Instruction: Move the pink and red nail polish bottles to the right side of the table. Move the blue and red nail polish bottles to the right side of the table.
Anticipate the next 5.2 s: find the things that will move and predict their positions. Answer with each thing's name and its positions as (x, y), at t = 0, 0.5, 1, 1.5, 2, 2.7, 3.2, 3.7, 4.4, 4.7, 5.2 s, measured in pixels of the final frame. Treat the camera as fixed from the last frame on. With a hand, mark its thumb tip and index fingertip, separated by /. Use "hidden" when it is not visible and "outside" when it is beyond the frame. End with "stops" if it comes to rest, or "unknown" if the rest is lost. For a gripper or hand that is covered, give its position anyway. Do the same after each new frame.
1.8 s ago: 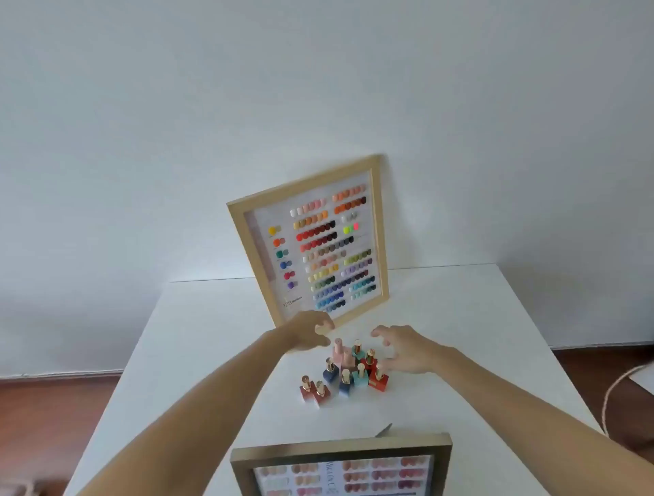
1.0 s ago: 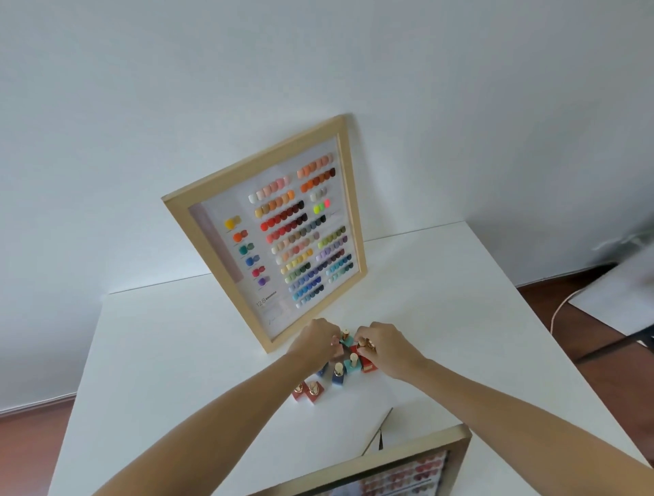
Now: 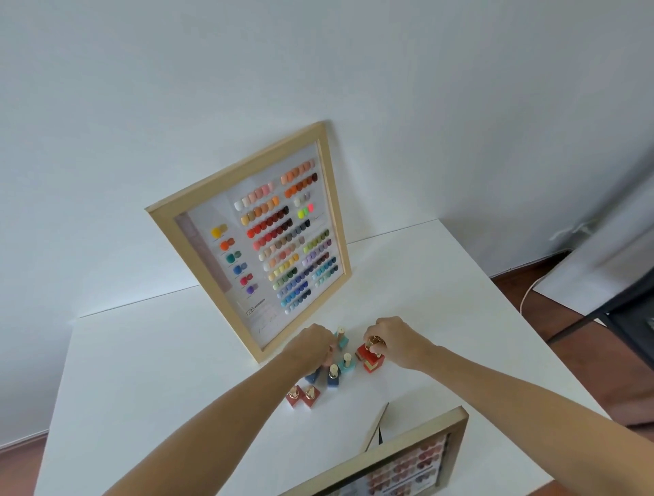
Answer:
pair of pink nail polish bottles: (328, 358) (319, 333) (433, 294) (487, 295) (483, 293) (477, 291) stops
pair of bright red nail polish bottles: (370, 355) (409, 337) (493, 301) (498, 295) stops
pair of dusky red nail polish bottles: (302, 396) (302, 396) (302, 396) (302, 396) (302, 396) (302, 396) (302, 396) (311, 401) (358, 373) (419, 342) (476, 318)
dark blue nail polish bottle: (333, 376) (333, 376) (333, 376) (333, 376) (333, 376) (333, 376) (333, 376) (334, 379) (400, 345) (470, 328) (519, 324)
cyan nail polish bottle: (346, 363) (346, 363) (346, 363) (346, 363) (346, 363) (346, 363) (346, 363) (374, 358) (415, 351) (484, 340) (531, 334)
left hand: (326, 350)/(334, 350) (320, 315)/(325, 314) (428, 277)/(433, 282) (481, 284)/(490, 289) (489, 288)/(488, 288) (374, 307)/(372, 288) (296, 393)/(300, 369) (308, 396)/(317, 382) (363, 360)/(366, 354) (426, 329)/(424, 336) (484, 305)/(480, 310)
right hand: (373, 343)/(367, 338) (418, 326)/(411, 321) (501, 293)/(496, 287) (508, 287)/(502, 283) (504, 290)/(497, 280) (445, 301)/(437, 275) (355, 364)/(329, 352) (342, 376)/(329, 377) (418, 336)/(411, 338) (490, 322)/(483, 325) (537, 319)/(526, 321)

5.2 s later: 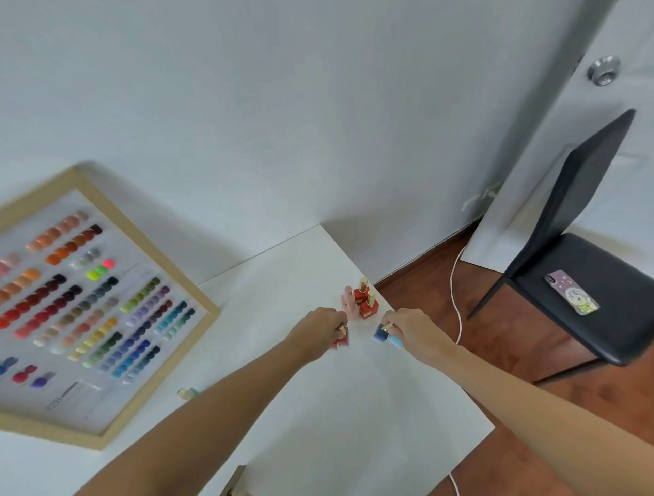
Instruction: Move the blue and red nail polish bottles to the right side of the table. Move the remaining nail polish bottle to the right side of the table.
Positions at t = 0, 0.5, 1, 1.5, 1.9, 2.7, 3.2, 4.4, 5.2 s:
pair of dusky red nail polish bottles: (340, 336) (350, 326) stops
dark blue nail polish bottle: (382, 333) (373, 327) stops
dark blue nail polish bottle: (156, 447) (156, 447) (156, 447) (156, 447) (156, 447) (159, 447) (213, 402) (372, 344) (370, 350)
cyan nail polish bottle: (395, 341) (387, 333) (386, 329) stops
cyan nail polish bottle: (190, 394) (190, 394) (190, 394) (190, 394) (190, 394) (190, 402) (260, 375) (395, 347) (391, 350)
left hand: (338, 325)/(338, 329) (351, 321)/(353, 303) (343, 321)/(352, 296) (250, 341)/(254, 317) (142, 413)/(145, 391) (148, 443)/(161, 429) (202, 398)/(209, 390) (371, 338)/(373, 339) (334, 358)/(336, 333)
right hand: (395, 326)/(387, 330) (386, 325)/(374, 316) (388, 319)/(374, 304) (317, 325)/(304, 320) (220, 369)/(209, 368) (186, 392)/(186, 393) (260, 364)/(262, 362) (393, 337)/(392, 332) (381, 357)/(373, 340)

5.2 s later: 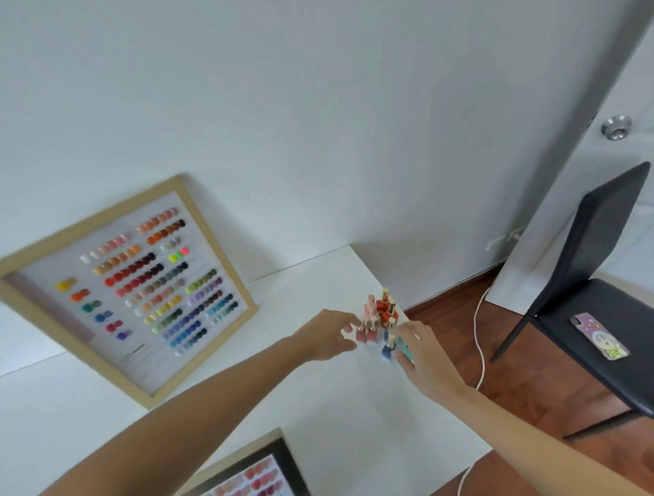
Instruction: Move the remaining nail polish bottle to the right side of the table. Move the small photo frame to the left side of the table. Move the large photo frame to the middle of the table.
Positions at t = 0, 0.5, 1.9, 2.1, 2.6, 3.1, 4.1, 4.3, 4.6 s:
small bronze photo frame with nail swatches: (248, 479) (248, 479) outside outside outside outside outside stops
left hand: (355, 343)/(358, 324) (134, 465)/(146, 438) outside outside outside outside outside (12, 425)/outside (75, 362)/(28, 333)
right hand: (396, 350)/(389, 335) (296, 449)/(282, 419) (87, 465)/(42, 422) (27, 468)/outside outside (9, 456)/outside (115, 388)/(86, 345) (166, 350)/(145, 308) (205, 308)/(198, 265)

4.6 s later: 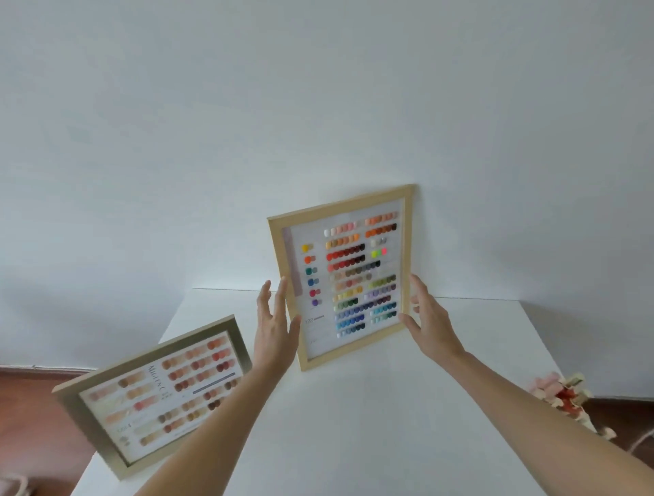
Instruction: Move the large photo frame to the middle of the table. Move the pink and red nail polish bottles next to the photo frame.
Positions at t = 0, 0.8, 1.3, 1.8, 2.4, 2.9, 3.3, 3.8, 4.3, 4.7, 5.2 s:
pair of pink nail polish bottles: (546, 387) (546, 387) (546, 387) (546, 387) (546, 387) (546, 387) (546, 387) (546, 388) (544, 387) (521, 359) (508, 319)
pair of bright red nail polish bottles: (568, 400) (568, 400) (568, 400) (568, 400) (568, 400) (568, 400) (568, 400) (567, 398) (564, 392) (546, 369) (532, 327)
large wooden photo frame with nail swatches: (345, 276) (348, 267) (359, 254) (359, 255) (348, 254) stops
left hand: (298, 312)/(282, 276) (290, 290)/(284, 250) (300, 266)/(296, 229) (304, 270)/(297, 232) (382, 310)/(384, 277) (506, 367)/(512, 344) (563, 381)/(567, 375) (556, 390)/(559, 389) (543, 375)/(551, 378) (521, 348)/(527, 351) (507, 312)/(512, 317)
right hand: (400, 313)/(411, 273) (408, 282)/(415, 238) (420, 279)/(426, 237) (418, 280)/(430, 236) (490, 330)/(490, 298) (605, 377)/(596, 360) (594, 403)/(580, 365) (574, 397)/(570, 377) (568, 389)/(565, 374) (552, 363)/(549, 355) (539, 320)/(535, 313)

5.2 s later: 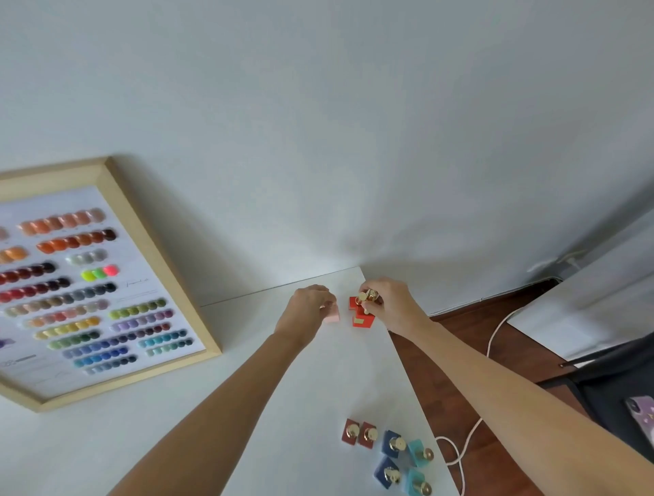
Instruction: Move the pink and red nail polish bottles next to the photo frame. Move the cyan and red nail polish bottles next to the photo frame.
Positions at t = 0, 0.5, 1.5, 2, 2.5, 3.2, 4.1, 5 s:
pair of pink nail polish bottles: (330, 313) (331, 277) stops
pair of bright red nail polish bottles: (362, 311) (345, 276) (342, 271) stops
pair of dusky red nail polish bottles: (359, 433) (359, 433) (359, 433) (359, 433) (359, 433) (361, 436) (354, 462) (300, 361)
cyan nail polish bottle: (420, 452) (420, 452) (420, 452) (420, 452) (420, 452) (427, 461) (417, 490) (360, 340)
cyan nail polish bottle: (418, 484) (418, 484) (418, 484) (418, 484) (418, 484) (418, 484) outside (368, 352)
left hand: (327, 304)/(333, 310) (324, 275)/(332, 277) (324, 285)/(326, 287) (331, 314)/(320, 296) (346, 437)/(372, 408) (362, 434)/(367, 428) (347, 451)/(346, 448) (281, 347)/(294, 356)
right hand: (367, 303)/(362, 294) (351, 267)/(342, 261) (350, 279)/(344, 275) (365, 309)/(368, 289) (445, 413)/(419, 402) (443, 468)/(433, 456) (431, 492)/(421, 485) (377, 330)/(372, 326)

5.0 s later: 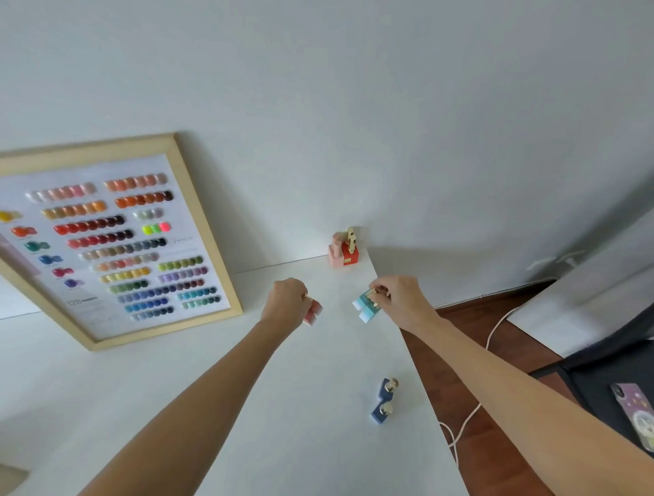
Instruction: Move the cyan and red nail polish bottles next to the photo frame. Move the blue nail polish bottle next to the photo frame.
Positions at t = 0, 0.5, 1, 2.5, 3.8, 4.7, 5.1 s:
pair of dusky red nail polish bottles: (312, 312) (305, 277) hidden (314, 255) stops
dark blue nail polish bottle: (387, 389) (387, 389) (387, 389) (387, 389) (388, 388) (329, 309) (308, 279)
dark blue nail polish bottle: (382, 411) (382, 411) hidden hidden (380, 405) (299, 292) (297, 269)
cyan nail polish bottle: (363, 302) (322, 261) (314, 253) (326, 248) stops
cyan nail polish bottle: (369, 311) (324, 270) (316, 264) (328, 257) stops
left hand: (296, 302)/(307, 306) (296, 275)/(295, 267) (302, 255)/(297, 255) (322, 267)/(314, 264) (384, 409)/(388, 408) (292, 285)/(293, 279) (290, 262)/(293, 259)
right hand: (378, 292)/(373, 289) (329, 252)/(329, 256) (325, 247)/(323, 255) (346, 260)/(351, 251) (397, 393)/(386, 387) (338, 303)/(334, 299) (317, 270)/(317, 273)

